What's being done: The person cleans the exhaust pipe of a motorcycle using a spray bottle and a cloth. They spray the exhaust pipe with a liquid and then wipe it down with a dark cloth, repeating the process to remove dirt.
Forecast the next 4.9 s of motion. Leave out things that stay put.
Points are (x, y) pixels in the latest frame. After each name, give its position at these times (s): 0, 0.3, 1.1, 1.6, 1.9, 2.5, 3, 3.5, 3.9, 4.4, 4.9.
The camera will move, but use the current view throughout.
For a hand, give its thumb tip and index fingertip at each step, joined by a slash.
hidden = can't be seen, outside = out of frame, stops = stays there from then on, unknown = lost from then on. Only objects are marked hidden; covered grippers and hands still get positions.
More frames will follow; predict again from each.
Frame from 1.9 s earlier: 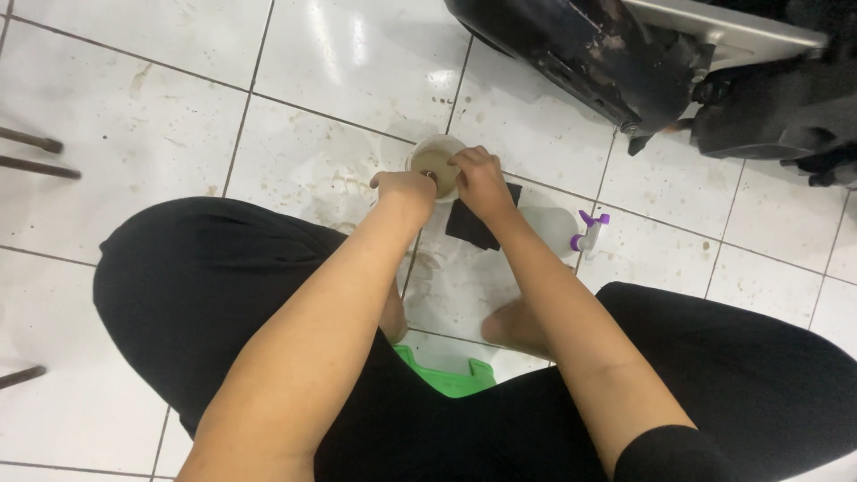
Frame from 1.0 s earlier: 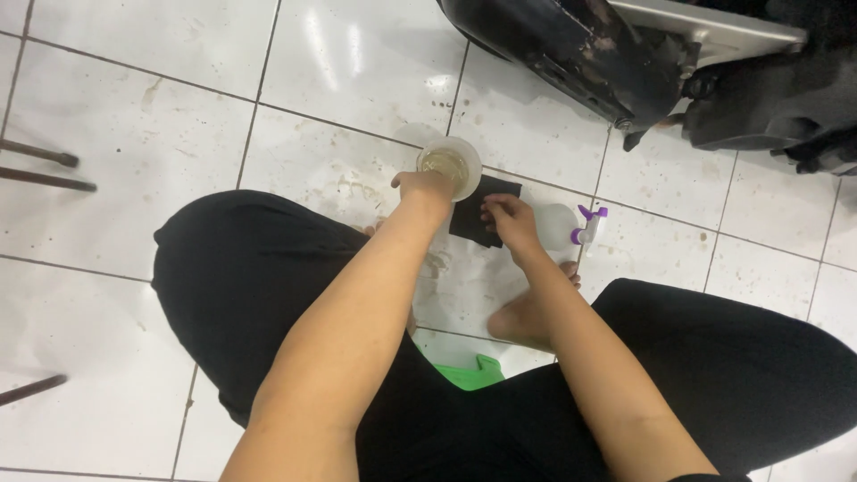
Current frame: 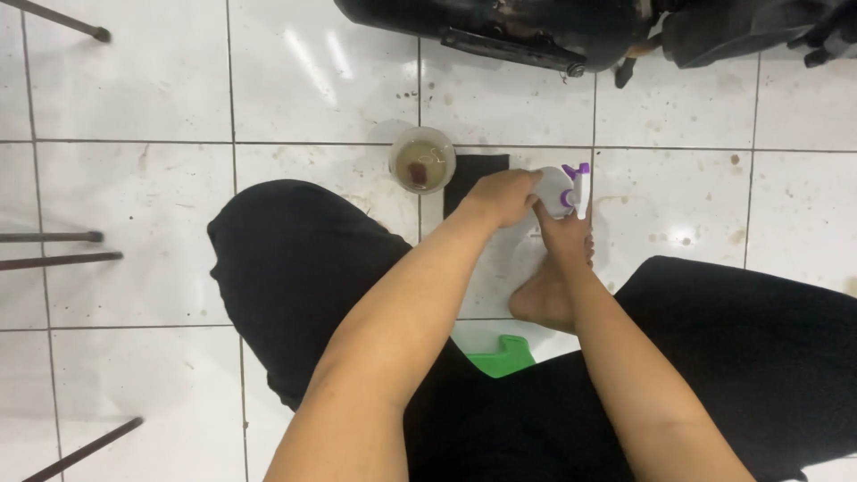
translucent spray bottle with white and purple trigger: (556, 193) (559, 194) (546, 187) (556, 153) (533, 145) (512, 125) (527, 140) (502, 148) (499, 158) (507, 166) (539, 171)
left hand: (534, 197)/(538, 175) (549, 201)/(558, 177) (493, 164)/(500, 144) (537, 206)/(520, 118) (545, 200)/(513, 116) (550, 196)/(474, 111) (443, 201)/(438, 149) (432, 197)/(422, 179) (426, 201)/(420, 177) (424, 198)/(419, 183) (430, 200)/(424, 185)
right hand: (526, 196)/(577, 197) (543, 185)/(577, 158) (578, 146)/(565, 137) (604, 98)/(567, 93) (560, 83)/(526, 71) outside/(478, 11) (509, 8)/(488, 37) (471, 19)/(458, 56) (468, 33)/(457, 74) (484, 50)/(475, 95) (520, 64)/(508, 105)

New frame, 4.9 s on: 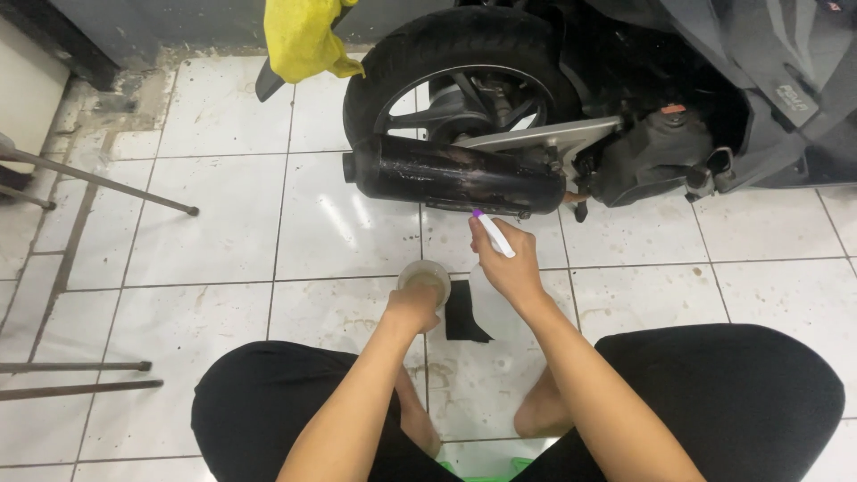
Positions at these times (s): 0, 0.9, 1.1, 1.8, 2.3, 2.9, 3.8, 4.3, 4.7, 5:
translucent spray bottle with white and purple trigger: (493, 285) (527, 291) (534, 293) (562, 307) (563, 315) (544, 312) (498, 298) (468, 288) (467, 280) (481, 277)
left hand: (430, 320)/(426, 307) (447, 319)/(449, 311) (452, 320)/(454, 315) (468, 318)/(471, 312) (469, 313)/(474, 308) (458, 316)/(463, 313) (440, 323)/(444, 321) (424, 331)/(427, 322) (417, 334)/(419, 328) (417, 333)/(418, 325)
right hand: (475, 220)/(472, 245) (519, 223)/(512, 249) (526, 225)/(521, 254) (569, 234)/(557, 256) (572, 247)/(561, 268) (539, 245)/(532, 270) (480, 243)/(478, 263) (452, 230)/(447, 248) (458, 212)/(450, 230) (474, 209)/(465, 226)

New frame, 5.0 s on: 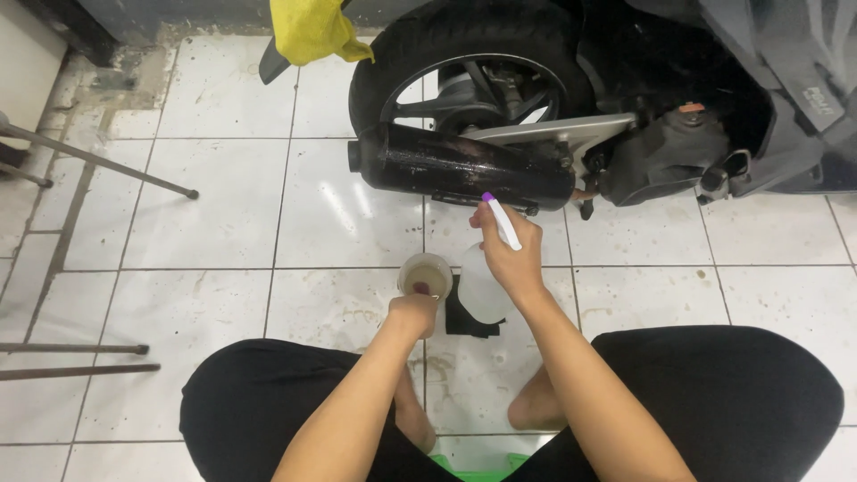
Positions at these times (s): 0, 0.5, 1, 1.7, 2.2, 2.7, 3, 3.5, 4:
translucent spray bottle with white and purple trigger: (486, 273) (493, 274) (507, 268) (536, 288) (540, 300) (538, 307) (545, 308) stops
right hand: (483, 204)/(472, 221) (493, 206)/(482, 223) (515, 210)/(503, 223) (536, 244)/(531, 255) (545, 261)/(544, 262) (535, 294)/(554, 286) (525, 326)/(553, 300) (516, 354)/(534, 348) (414, 292)/(413, 286)

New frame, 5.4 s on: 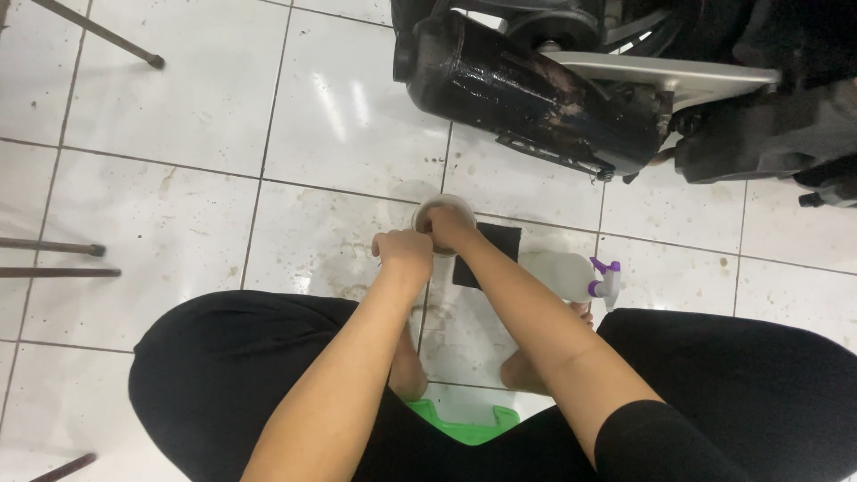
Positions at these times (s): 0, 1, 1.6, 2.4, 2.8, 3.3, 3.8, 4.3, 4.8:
small maroon cloth: (428, 224) (441, 228) (468, 234) (499, 212) (536, 156) (527, 70) (520, 68) (515, 76) (527, 65)
left hand: (410, 273)/(412, 263) (415, 262)/(419, 259) (458, 242)/(462, 231) (451, 243)/(455, 232) (471, 242)/(475, 234) (500, 243)/(505, 240) (520, 282)/(501, 262) (528, 276)/(514, 255) (526, 279)/(508, 258)
right hand: (425, 240)/(429, 231) (432, 236)/(432, 229) (454, 243)/(456, 222) (489, 222)/(498, 198) (518, 170)/(536, 134) (516, 74)/(526, 45) (510, 67)/(519, 44) (500, 73)/(506, 47) (516, 59)/(516, 40)

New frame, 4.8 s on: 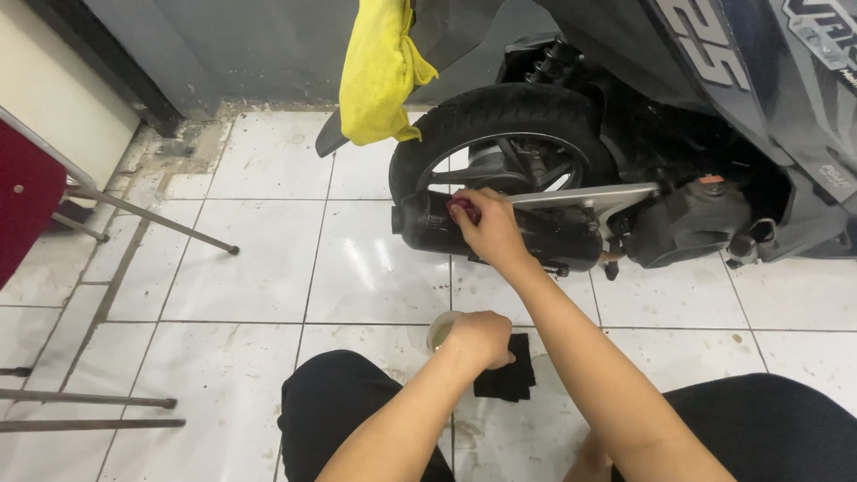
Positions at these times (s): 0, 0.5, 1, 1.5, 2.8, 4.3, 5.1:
small maroon cloth: (465, 209) (443, 223) (447, 210) (472, 218) (470, 190) (472, 197) (454, 203)
left hand: (506, 357)/(492, 344) (500, 354)/(490, 344) (498, 359)/(489, 346) (502, 365)/(504, 338) (494, 355)/(493, 353) (500, 358)/(499, 357) (496, 361)/(498, 361)
right hand: (456, 207)/(455, 197) (432, 225)/(432, 212) (436, 209)/(438, 202) (461, 216)/(461, 207) (458, 186)/(456, 182) (460, 192)/(460, 185) (442, 197)/(441, 193)

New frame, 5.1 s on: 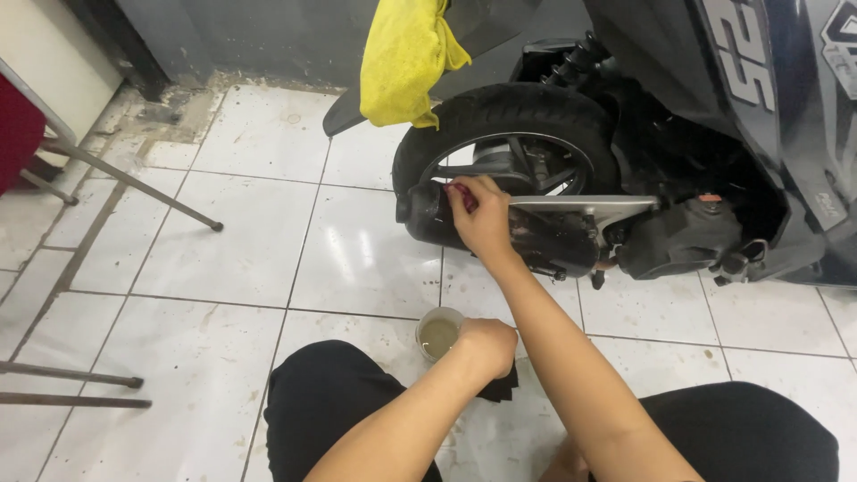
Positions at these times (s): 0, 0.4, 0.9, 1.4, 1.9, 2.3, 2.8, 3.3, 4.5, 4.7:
small maroon cloth: (463, 195) (466, 202) (466, 211) (463, 204) (467, 210) (481, 196) (473, 207) (494, 209) (482, 193) (489, 193)
left hand: (489, 358)/(490, 359) (477, 360)/(484, 362) (475, 356)/(483, 354) (473, 355)/(479, 355) (471, 330)/(476, 327) (490, 345)/(490, 317) (487, 351)/(488, 321) (487, 353)/(484, 330) stops
right hand: (451, 188)/(451, 183) (454, 193)/(453, 189) (455, 204)/(453, 198) (452, 195)/(452, 189) (453, 201)/(451, 196) (469, 191)/(466, 186) (460, 203)/(457, 196) (481, 206)/(478, 201) (471, 191)/(467, 184) (477, 192)/(475, 186)

